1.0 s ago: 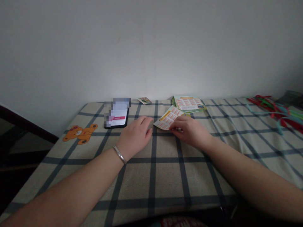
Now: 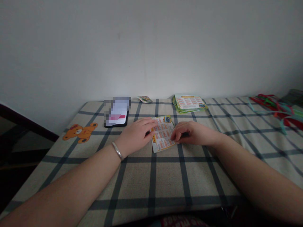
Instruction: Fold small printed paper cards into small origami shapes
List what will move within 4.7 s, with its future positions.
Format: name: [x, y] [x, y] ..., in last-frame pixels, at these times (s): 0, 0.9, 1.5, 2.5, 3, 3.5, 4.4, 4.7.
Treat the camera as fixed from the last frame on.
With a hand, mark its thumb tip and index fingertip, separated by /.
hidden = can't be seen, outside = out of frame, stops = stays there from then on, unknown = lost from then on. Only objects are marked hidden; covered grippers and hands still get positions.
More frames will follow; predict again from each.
printed calendar paper card: [163, 134] [170, 140] [169, 136] [170, 134] [168, 136] stops
left hand: [153, 132]/[158, 125] [155, 135]/[159, 134] [161, 139]/[163, 133] [160, 138]/[161, 134] [158, 139]/[160, 134] [150, 141]/[158, 137] [155, 138]/[160, 135] [156, 137]/[160, 134]
right hand: [177, 142]/[177, 144] [181, 140]/[181, 140] [175, 131]/[176, 131] [173, 126]/[174, 126] [172, 133]/[169, 130] [170, 141]/[166, 135] [171, 141]/[174, 138] [172, 141]/[171, 135]

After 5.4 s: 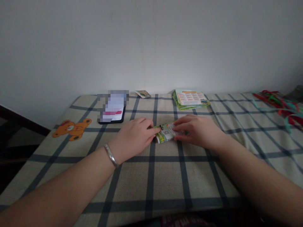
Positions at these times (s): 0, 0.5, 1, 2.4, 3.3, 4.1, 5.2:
printed calendar paper card: [167, 132] [169, 132] [168, 133] [165, 129] [163, 128] [162, 128] [165, 126]
left hand: [154, 135]/[160, 131] [154, 134]/[159, 130] [154, 133]/[160, 130] [156, 124]/[157, 121] [152, 121]/[158, 114] [151, 119]/[153, 115] [154, 121]/[155, 116]
right hand: [176, 137]/[174, 132] [175, 137]/[174, 128] [174, 134]/[176, 128] [172, 124]/[169, 121] [171, 124]/[173, 116] [172, 123]/[173, 118] [174, 119]/[177, 116]

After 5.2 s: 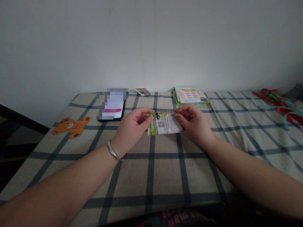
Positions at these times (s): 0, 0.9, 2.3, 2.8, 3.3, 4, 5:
printed calendar paper card: [165, 124] [162, 130] stops
left hand: [154, 118]/[154, 113] [153, 123]/[152, 123] [156, 133]/[155, 127] [157, 135]/[155, 128] [156, 137]/[154, 128] [153, 138]/[157, 140] [151, 139]/[155, 144]
right hand: [174, 116]/[177, 114] [170, 123]/[170, 122] [165, 131]/[165, 128] [163, 134]/[165, 128] [163, 136]/[165, 128] [166, 136]/[164, 131] [166, 142]/[161, 141]

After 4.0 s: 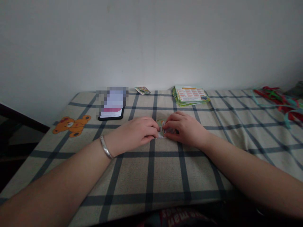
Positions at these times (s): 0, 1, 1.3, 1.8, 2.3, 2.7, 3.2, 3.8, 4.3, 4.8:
left hand: [153, 136]/[157, 139] [151, 137]/[155, 142] [150, 137]/[154, 142] [147, 137]/[152, 143] [142, 136]/[148, 144] [141, 135]/[148, 144] [142, 135]/[149, 144] [141, 135]/[146, 144] [151, 138]/[155, 133] [154, 138]/[156, 135]
right hand: [166, 135]/[164, 130] [166, 140]/[161, 140] [168, 141]/[163, 141] [173, 140]/[167, 142] [178, 138]/[172, 142] [180, 139]/[173, 142] [185, 138]/[178, 141] [184, 139]/[182, 141] [171, 142]/[167, 132] [172, 138]/[171, 135]

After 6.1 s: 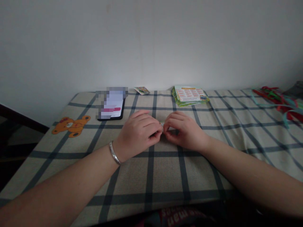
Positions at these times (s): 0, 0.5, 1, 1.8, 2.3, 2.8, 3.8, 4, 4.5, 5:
left hand: [159, 129]/[159, 133] [152, 124]/[153, 128] [153, 123]/[154, 127] [155, 127]/[155, 129] [149, 123]/[151, 125] [145, 122]/[145, 123] [151, 124]/[149, 124] [150, 124]/[149, 124] [147, 123]/[150, 121] [150, 125]/[153, 124]
right hand: [166, 132]/[166, 133] [174, 125]/[173, 126] [172, 126]/[172, 126] [164, 131]/[165, 132] [171, 128]/[171, 128] [174, 127]/[174, 127] [175, 127]/[174, 127] [174, 128]/[170, 126] [172, 133]/[167, 134] [169, 135]/[164, 134]

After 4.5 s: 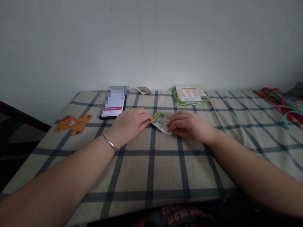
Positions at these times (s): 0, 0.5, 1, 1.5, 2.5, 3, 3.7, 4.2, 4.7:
left hand: [148, 122]/[151, 121] [152, 124]/[154, 123] [154, 125]/[157, 124] [154, 124]/[156, 121] [157, 122]/[158, 122] [157, 122]/[157, 122] [156, 120]/[156, 119] [159, 122]/[157, 117] [157, 120]/[156, 116]
right hand: [173, 132]/[168, 133] [170, 134]/[165, 133] [168, 133]/[166, 131] [170, 125]/[171, 125] [167, 124]/[169, 116] [166, 124]/[168, 118] [166, 125]/[171, 120] [167, 125]/[171, 120] [168, 123]/[169, 117]

